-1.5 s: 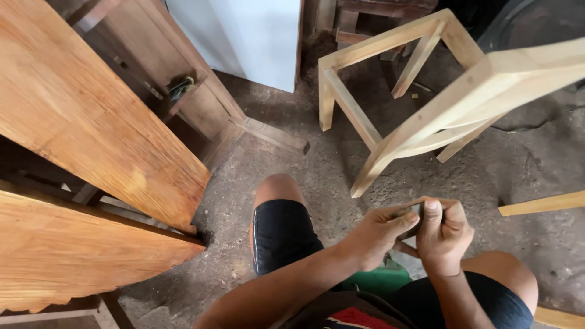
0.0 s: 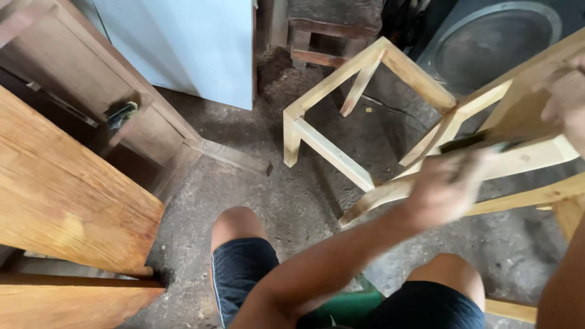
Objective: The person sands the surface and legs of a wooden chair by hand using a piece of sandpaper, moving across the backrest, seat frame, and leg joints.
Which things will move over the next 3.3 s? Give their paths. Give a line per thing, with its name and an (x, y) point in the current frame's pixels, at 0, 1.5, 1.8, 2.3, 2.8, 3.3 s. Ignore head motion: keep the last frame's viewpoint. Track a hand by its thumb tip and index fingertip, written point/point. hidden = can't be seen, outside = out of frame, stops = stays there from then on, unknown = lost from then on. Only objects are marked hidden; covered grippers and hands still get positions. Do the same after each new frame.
pale wooden chair frame without a seat: (434, 142) (437, 133) (455, 128) (441, 134) (438, 146) (459, 126)
folded piece of sandpaper: (468, 143) (380, 172) (427, 157) (386, 167) (390, 175) (467, 143)
left hand: (471, 163)/(479, 170) (405, 168)/(412, 170) (433, 164)/(436, 179) (401, 164)/(409, 163) (405, 171)/(409, 175) (453, 152)/(457, 158)
right hand: (545, 79)/(540, 102) (559, 68)/(550, 87) (571, 59)/(559, 79) (546, 67)/(527, 74) (545, 68)/(527, 82) outside/(568, 86)

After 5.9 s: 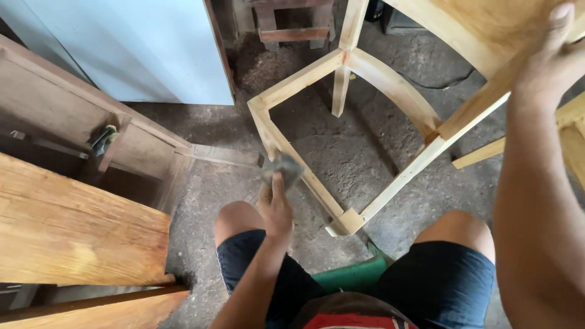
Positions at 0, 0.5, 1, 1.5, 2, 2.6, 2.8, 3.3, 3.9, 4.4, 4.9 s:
pale wooden chair frame without a seat: hidden (399, 95) (358, 66) (353, 63) (360, 59) (360, 59) (338, 75) (347, 71) (354, 72) (347, 73) (327, 74)
folded piece of sandpaper: (283, 170) (302, 133) (339, 156) (317, 181) (361, 205) (365, 162) (353, 107) (274, 19) (294, 32) (296, 42) (352, 4)
left hand: (278, 178)/(282, 172) (305, 134)/(297, 138) (352, 157)/(343, 169) (316, 192)/(312, 181) (355, 212)/(356, 204) (339, 155)/(333, 137) (301, 110)/(280, 89) (297, 128)/(284, 116) (296, 126)/(278, 119) (295, 127)/(280, 119) (295, 124)/(283, 116)

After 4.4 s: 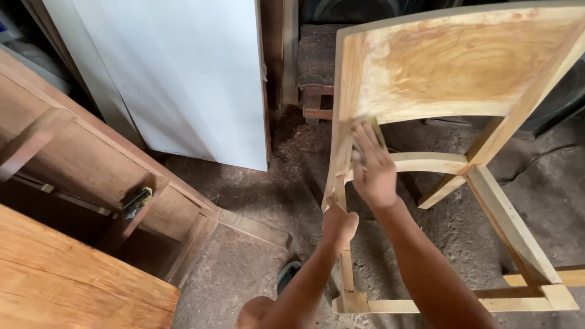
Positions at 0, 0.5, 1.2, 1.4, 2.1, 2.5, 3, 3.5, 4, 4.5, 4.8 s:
pale wooden chair frame without a seat: (411, 163) (388, 162) (428, 155) (408, 160) (403, 162) (407, 160) (402, 159) (410, 155) (425, 160) (409, 154) (410, 157)
folded piece of sandpaper: (367, 133) (445, 111) (385, 121) (485, 102) (440, 97) (464, 80) (508, 49) (367, 70) (407, 44) (348, 42) (373, 42)
left hand: (348, 215)/(330, 201) (350, 214)/(334, 199) (351, 214)/(339, 204) (351, 216)/(341, 207) (352, 220)/(332, 200) (352, 221)/(333, 200) (352, 216)/(333, 197) (350, 216)/(334, 200) (352, 217)/(332, 199) (352, 216)/(332, 199) (345, 218)/(328, 203)
right hand: (355, 155)/(353, 135) (421, 121)/(430, 103) (401, 128)/(413, 108) (463, 105)/(490, 89) (421, 105)/(436, 86) (400, 96)/(402, 82) (418, 77)/(427, 59) (410, 92)/(400, 85) (378, 58)/(392, 26) (331, 81)/(339, 52) (351, 81)/(351, 48)

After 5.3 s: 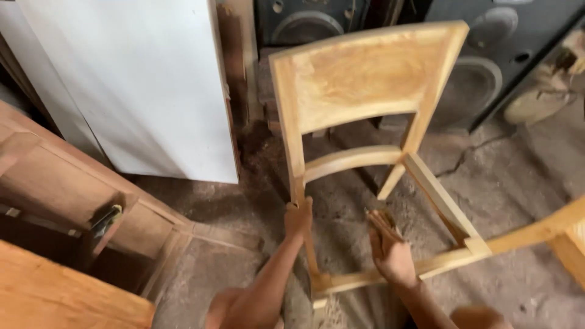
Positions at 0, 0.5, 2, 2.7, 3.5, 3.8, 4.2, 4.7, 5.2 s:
pale wooden chair frame without a seat: (353, 157) (369, 188) (415, 183) (438, 184) (423, 191) (427, 191) (396, 201) (385, 206) (405, 199)
folded piece of sandpaper: (386, 224) (421, 234) (426, 118) (359, 176) (324, 144) (338, 121) (383, 95) (369, 104) (414, 88)
left hand: (310, 195)/(299, 204) (345, 251)/(322, 236) (358, 84)/(326, 72) (376, 84)/(336, 78) (356, 66)/(330, 74) (361, 56)/(334, 66) (352, 54)/(326, 69) (350, 53)/(324, 75) (359, 65)/(327, 90)
right hand: (371, 227)/(370, 212) (412, 239)/(409, 221) (413, 118)/(431, 101) (370, 170)/(359, 167) (338, 156)/(340, 130) (339, 135)/(343, 111) (377, 97)/(390, 75) (374, 104)/(364, 91) (380, 88)/(382, 71)

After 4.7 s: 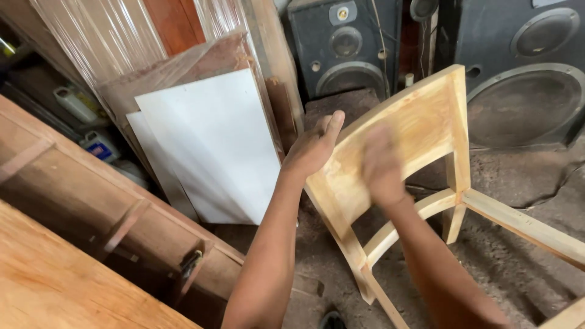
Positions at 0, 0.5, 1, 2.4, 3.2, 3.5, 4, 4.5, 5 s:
pale wooden chair frame without a seat: (393, 230) (412, 223) (428, 209) (387, 222) (404, 222) (409, 220) (405, 212) (396, 223) (407, 218)
folded piece of sandpaper: (380, 139) (415, 122) (357, 141) (353, 166) (347, 180) (345, 162) (340, 166) (418, 119) (417, 115)
left hand: (338, 114)/(333, 124) (347, 121)/(338, 135) (352, 120)/(346, 133) (356, 130)/(329, 133) (326, 112)/(336, 144) (325, 112)/(335, 147) (326, 112)/(330, 158) (352, 124)/(331, 161) (356, 130)/(329, 160)
right hand: (383, 139)/(376, 128) (382, 127)/(384, 111) (366, 149)/(368, 128) (367, 160)/(369, 144) (338, 205)/(338, 185) (334, 191)/(334, 169) (346, 179)/(347, 158) (392, 137)/(391, 127) (383, 135)/(382, 117)

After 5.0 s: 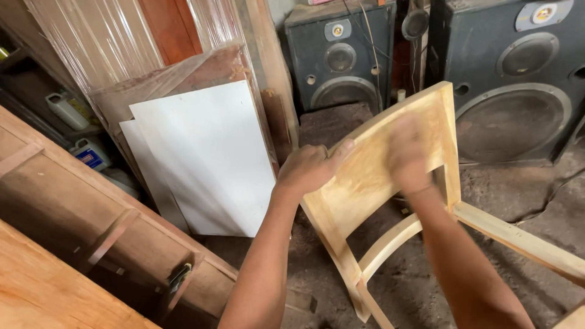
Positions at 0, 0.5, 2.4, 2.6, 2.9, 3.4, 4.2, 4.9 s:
pale wooden chair frame without a seat: (400, 233) (416, 220) (393, 227) (406, 221) (413, 228) (380, 248) (408, 256) (401, 244)
folded piece of sandpaper: (408, 130) (360, 151) (410, 127) (334, 206) (335, 176) (426, 173) outside outside
left hand: (348, 144)/(321, 173) (356, 151)/(316, 181) (346, 144)/(319, 168) (348, 134)/(322, 150) (339, 127)/(326, 148) (338, 138)/(320, 170) (373, 269)/(329, 256) outside
right hand: (375, 150)/(374, 131) (397, 133)/(395, 127) (407, 142)/(419, 133) (335, 220)/(329, 203) (324, 202)/(324, 182) (412, 183)/(409, 186) outside outside

